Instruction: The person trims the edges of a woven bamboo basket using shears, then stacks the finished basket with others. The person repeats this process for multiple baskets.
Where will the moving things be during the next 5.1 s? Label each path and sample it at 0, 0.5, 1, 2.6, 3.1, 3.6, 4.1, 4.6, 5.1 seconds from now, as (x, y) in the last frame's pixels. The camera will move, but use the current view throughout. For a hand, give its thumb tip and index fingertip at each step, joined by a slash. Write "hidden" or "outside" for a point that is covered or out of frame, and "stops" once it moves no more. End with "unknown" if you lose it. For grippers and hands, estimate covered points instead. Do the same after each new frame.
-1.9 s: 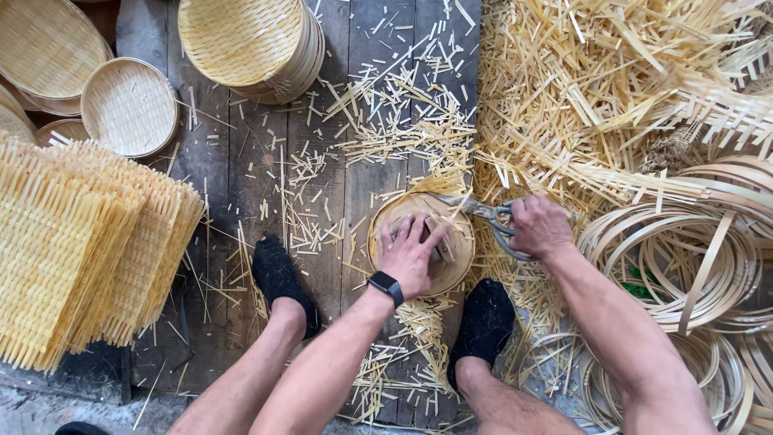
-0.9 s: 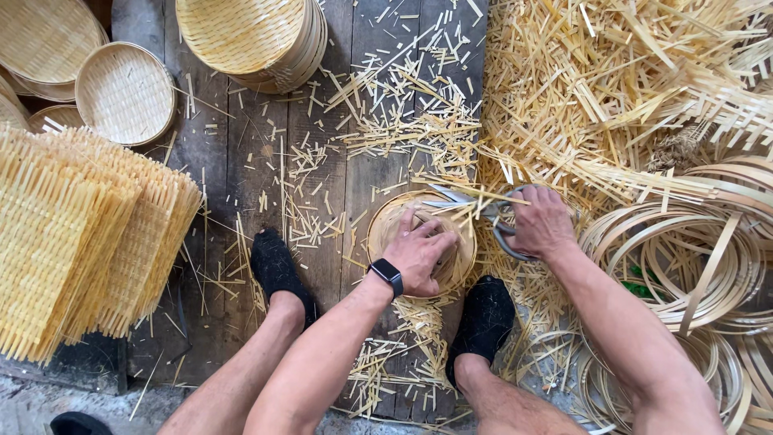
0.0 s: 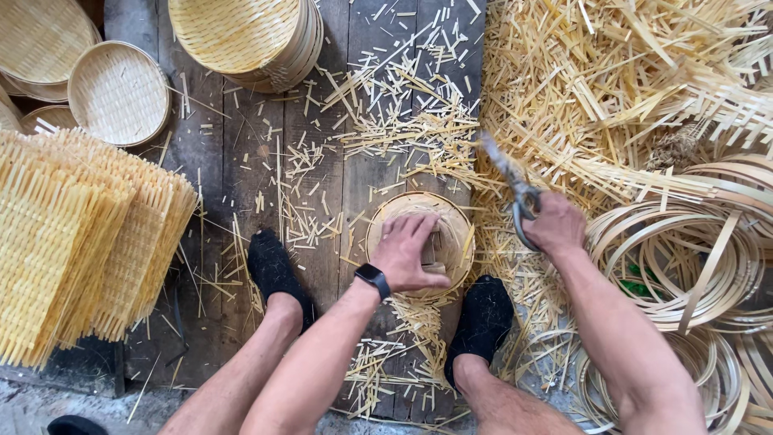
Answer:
metal shears: (519, 193) (550, 179) stops
round woven bamboo basket: (419, 244) (431, 255) (428, 226) (425, 171) (415, 173) (370, 164) (403, 192) (415, 189) (326, 33)
round wooden mold with handle: (425, 245) (428, 259) (425, 227) (424, 185) (430, 189) (469, 221) (474, 230) (446, 224) (421, 218)
left hand: (442, 273)/(428, 209) (445, 200)/(439, 197) (397, 195)/(387, 194) unknown
right hand: (519, 210)/(536, 213) (478, 229)/(480, 227) (492, 228)/(497, 229) (437, 226)/(466, 181) (455, 220)/(480, 186) (502, 250)/(512, 210) (500, 233)/(495, 227) (483, 241)/(474, 240) (481, 267)/(473, 264)

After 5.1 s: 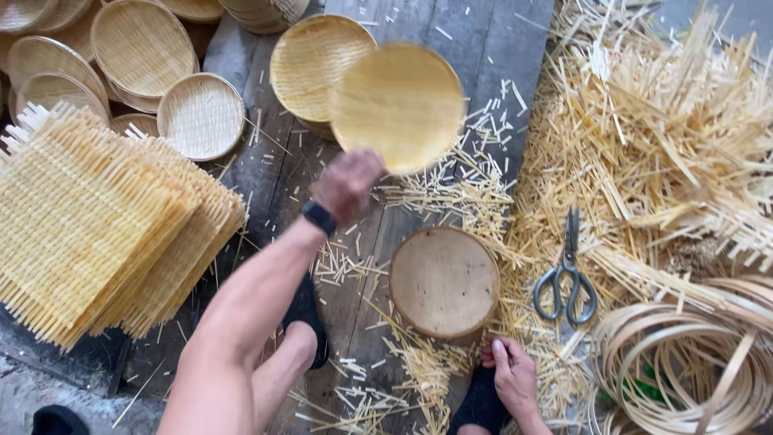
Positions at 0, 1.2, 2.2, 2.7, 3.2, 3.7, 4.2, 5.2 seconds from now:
round woven bamboo basket: (396, 109) (330, 80) stops
square woven bamboo mat: (82, 220) (46, 232) (441, 298) (448, 279) stops
thin bamboo hoop: hidden hidden hidden hidden outside (704, 337) (519, 303) (451, 282)
left hand: (365, 174)/(380, 164) (168, 271)/(85, 189) (429, 369)/(445, 344) (396, 276)/(392, 268) (378, 248)/(344, 226) (506, 268)/(532, 263) (426, 243)/(435, 269) (398, 267)/(396, 253)
right hand: (497, 343)/(488, 338) (492, 345)/(485, 340) (494, 311)/(494, 300) (515, 295)/(539, 282) outside outside (665, 286)/(616, 309) (508, 292)/(515, 280)

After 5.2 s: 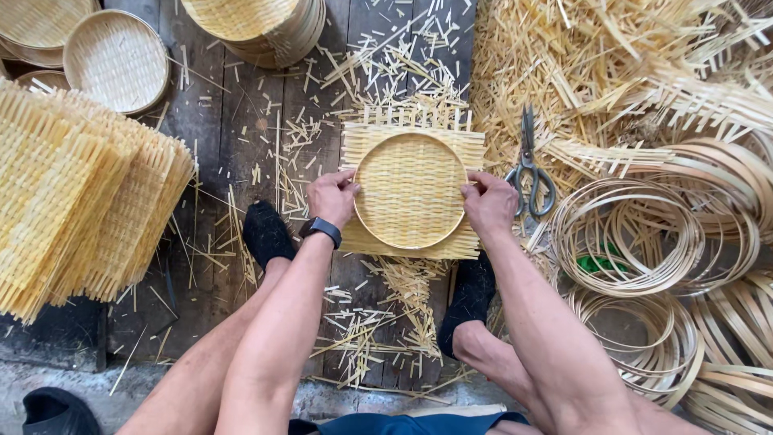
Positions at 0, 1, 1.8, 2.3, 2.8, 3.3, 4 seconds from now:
square woven bamboo mat: (411, 185) (411, 185) (429, 172) (415, 178) (415, 179) (413, 192) (428, 204)
thin bamboo hoop: (411, 191) (412, 190) (423, 179) (415, 178) (415, 180) (413, 192) hidden
left hand: (356, 187)/(352, 173) (359, 194)/(354, 188) (410, 133)/(411, 127) (409, 122)/(403, 135) (411, 122)/(402, 130) (370, 152)/(371, 174) (404, 227)/(419, 214)
right hand: (465, 189)/(471, 177) (465, 185)/(471, 176) (388, 233)/(389, 183) (426, 119)/(425, 117) (418, 101)/(408, 112) (375, 135)/(401, 144) (533, 212)/(541, 208)

